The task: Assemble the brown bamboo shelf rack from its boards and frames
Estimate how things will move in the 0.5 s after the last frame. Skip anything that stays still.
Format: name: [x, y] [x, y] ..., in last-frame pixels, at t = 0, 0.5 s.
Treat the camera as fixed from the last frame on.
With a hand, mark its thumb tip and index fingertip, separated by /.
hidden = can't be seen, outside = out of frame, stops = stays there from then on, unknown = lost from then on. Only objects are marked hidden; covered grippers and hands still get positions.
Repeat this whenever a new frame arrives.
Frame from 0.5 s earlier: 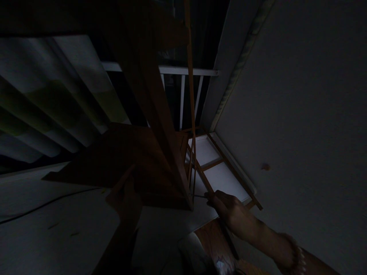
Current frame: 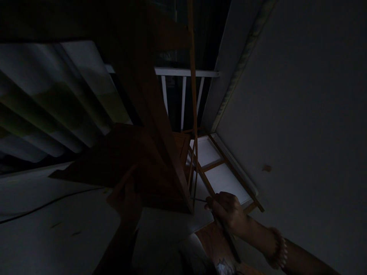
brown bamboo shelf board: [126, 160] [119, 158]
right hand: [212, 209]/[205, 209] [205, 193]/[211, 207]

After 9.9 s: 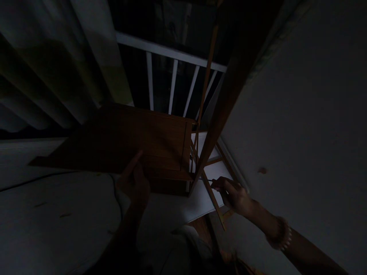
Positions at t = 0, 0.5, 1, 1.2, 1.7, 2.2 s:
small metal hex key: [209, 180] [206, 181] [205, 178] [204, 177] [203, 174] [197, 178]
left hand: [137, 163]/[139, 154] [146, 164]/[144, 154] [144, 166]/[146, 157] [145, 167]/[145, 157] [143, 166]/[141, 154] [142, 164]/[137, 152]
right hand: [218, 188]/[212, 187] [214, 185]/[204, 184] [203, 183]/[206, 189] [202, 183]/[206, 185] [204, 181]/[201, 183] [205, 185]/[199, 188]

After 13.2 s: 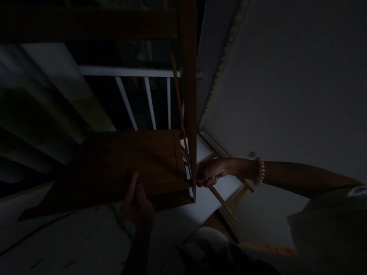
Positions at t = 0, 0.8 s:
right hand: [201, 185]/[203, 188] [206, 184]/[202, 171]

